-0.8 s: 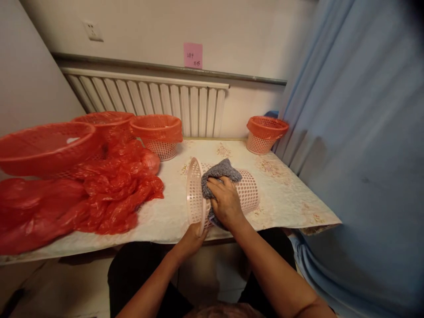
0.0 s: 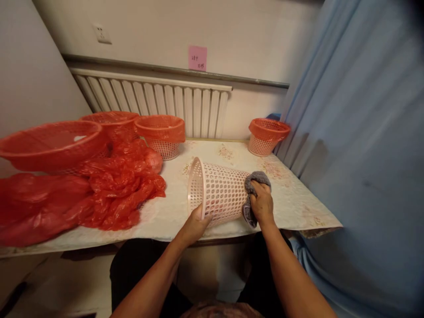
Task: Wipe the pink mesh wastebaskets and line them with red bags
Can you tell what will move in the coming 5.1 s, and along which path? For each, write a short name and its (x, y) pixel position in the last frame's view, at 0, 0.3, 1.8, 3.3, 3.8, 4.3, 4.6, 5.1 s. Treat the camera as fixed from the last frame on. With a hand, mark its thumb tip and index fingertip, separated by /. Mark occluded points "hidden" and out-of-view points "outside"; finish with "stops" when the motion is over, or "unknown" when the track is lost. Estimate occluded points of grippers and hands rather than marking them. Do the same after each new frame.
gray cleaning cloth: (254, 191) (238, 201) (240, 199) (228, 196) (219, 183) (248, 185) (237, 197) (218, 183)
left hand: (214, 214)/(217, 202) (215, 214)/(219, 202) (213, 212)/(217, 199) (213, 212)/(217, 198) (211, 219)/(216, 210) (210, 209)/(212, 196) (210, 209)/(213, 197) (207, 222)/(214, 211)
right hand: (253, 194)/(248, 181) (232, 219)/(225, 201) (234, 214)/(227, 197) (222, 219)/(212, 202) (215, 202)/(204, 186) (247, 189)/(240, 175) (231, 215)/(223, 197) (214, 201)/(202, 187)

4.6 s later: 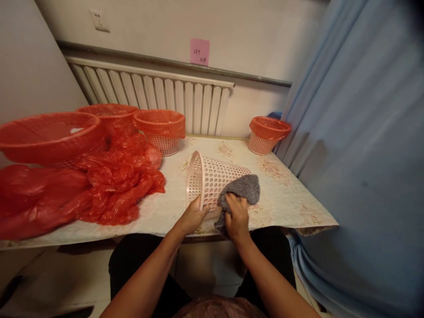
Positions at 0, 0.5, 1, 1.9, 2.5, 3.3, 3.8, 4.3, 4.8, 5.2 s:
gray cleaning cloth: (238, 194) (220, 180) (241, 179) (219, 179) (221, 188) (221, 191) (217, 180) (250, 181) (220, 184) (218, 174)
left hand: (211, 206)/(214, 194) (208, 219)/(215, 208) (209, 207)/(211, 194) (210, 211)/(212, 199) (211, 217)/(213, 214) (209, 219)/(214, 207) (210, 208)/(213, 200) (208, 209)/(211, 200) (209, 206)/(211, 198) (211, 213)/(213, 207)
right hand: (232, 212)/(224, 195) (215, 198)/(203, 184) (240, 187)/(234, 172) (213, 198)/(202, 184) (213, 210)/(204, 197) (215, 215)/(204, 200) (212, 199)/(202, 186) (249, 183)/(243, 172) (212, 204)/(201, 189) (212, 191)/(202, 176)

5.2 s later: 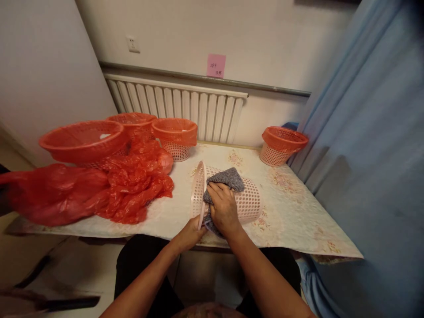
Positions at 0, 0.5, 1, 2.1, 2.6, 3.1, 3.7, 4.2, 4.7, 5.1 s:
gray cleaning cloth: (222, 186) (256, 197) (229, 198) (259, 209) (224, 190) (235, 194) (234, 206) (224, 194) (261, 207) (229, 207)
left hand: (212, 225)/(216, 218) (213, 215)/(216, 202) (217, 221)/(222, 212) (216, 218)/(220, 205) (211, 225)/(217, 215) (215, 215)/(218, 200) (214, 217)/(219, 204) (212, 225)/(218, 215) (214, 217)/(218, 205) (214, 220)/(220, 207)
right hand: (215, 202)/(205, 187) (255, 199)/(249, 186) (220, 219)/(211, 202) (255, 216)/(251, 199) (219, 208)/(208, 193) (231, 208)/(223, 191) (226, 227)/(218, 208) (217, 210)/(208, 192) (260, 209)/(257, 194) (221, 228)/(213, 210)

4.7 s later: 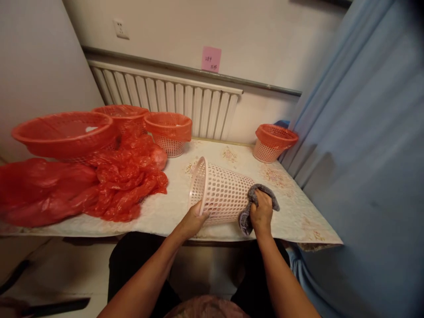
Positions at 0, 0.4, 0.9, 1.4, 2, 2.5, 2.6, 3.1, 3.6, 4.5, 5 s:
gray cleaning cloth: (256, 201) (227, 201) (221, 192) (256, 202) (223, 189) (234, 192) (246, 194) (225, 203) (222, 196) stops
left hand: (211, 211)/(214, 200) (211, 215)/(217, 202) (207, 219)/(213, 209) (211, 212)/(214, 200) (209, 225)/(216, 218) (214, 213)/(216, 201) (213, 213)/(217, 204) (213, 218)/(218, 209) (209, 219)/(215, 206) (209, 219)/(215, 213) (209, 216)/(214, 201)
right hand: (255, 203)/(252, 189) (218, 222)/(211, 205) (214, 210)/(203, 194) (254, 204)/(252, 190) (216, 207)/(206, 190) (228, 206)/(221, 188) (242, 201)/(238, 185) (215, 223)/(209, 206) (213, 216)/(205, 200) stops

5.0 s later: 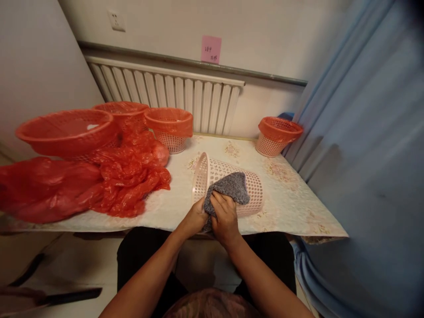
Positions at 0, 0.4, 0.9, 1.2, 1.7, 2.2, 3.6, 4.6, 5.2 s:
gray cleaning cloth: (226, 192) (257, 197) (226, 193) (226, 191) (255, 196) (226, 193) (225, 189) (245, 203) (224, 192)
left hand: (212, 211)/(217, 196) (214, 210)/(219, 202) (212, 219)/(217, 213) (211, 217)/(217, 206) (213, 210)/(217, 201) (211, 216)/(217, 210) (212, 222)/(217, 219) (213, 211)/(218, 204) (209, 214)/(215, 203)
right hand: (216, 211)/(208, 195) (254, 198)/(253, 185) (215, 213)/(207, 196) (215, 210)/(208, 193) (251, 199)/(249, 185) (217, 211)/(209, 194) (218, 207)/(209, 190) (238, 214)/(235, 197) (215, 209)/(208, 192)

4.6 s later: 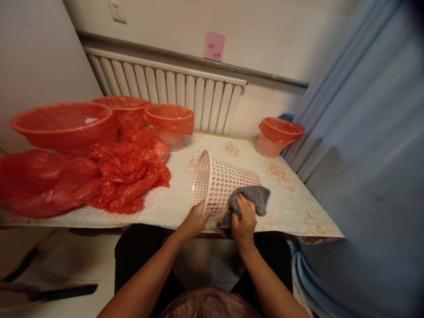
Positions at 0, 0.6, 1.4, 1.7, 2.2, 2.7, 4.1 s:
gray cleaning cloth: (245, 201) (226, 190) (231, 202) (226, 188) (238, 191) (235, 202) (231, 202)
left hand: (213, 209)/(219, 202) (210, 212)/(216, 201) (212, 211)/(218, 200) (210, 220)/(215, 216) (213, 206)/(217, 196) (213, 209)/(218, 198) (213, 211)/(218, 201)
right hand: (238, 212)/(236, 196) (216, 207)/(209, 190) (222, 217)/(218, 201) (218, 201)/(210, 184) (233, 199)/(228, 183) (226, 216)/(222, 199) (222, 219)/(218, 202)

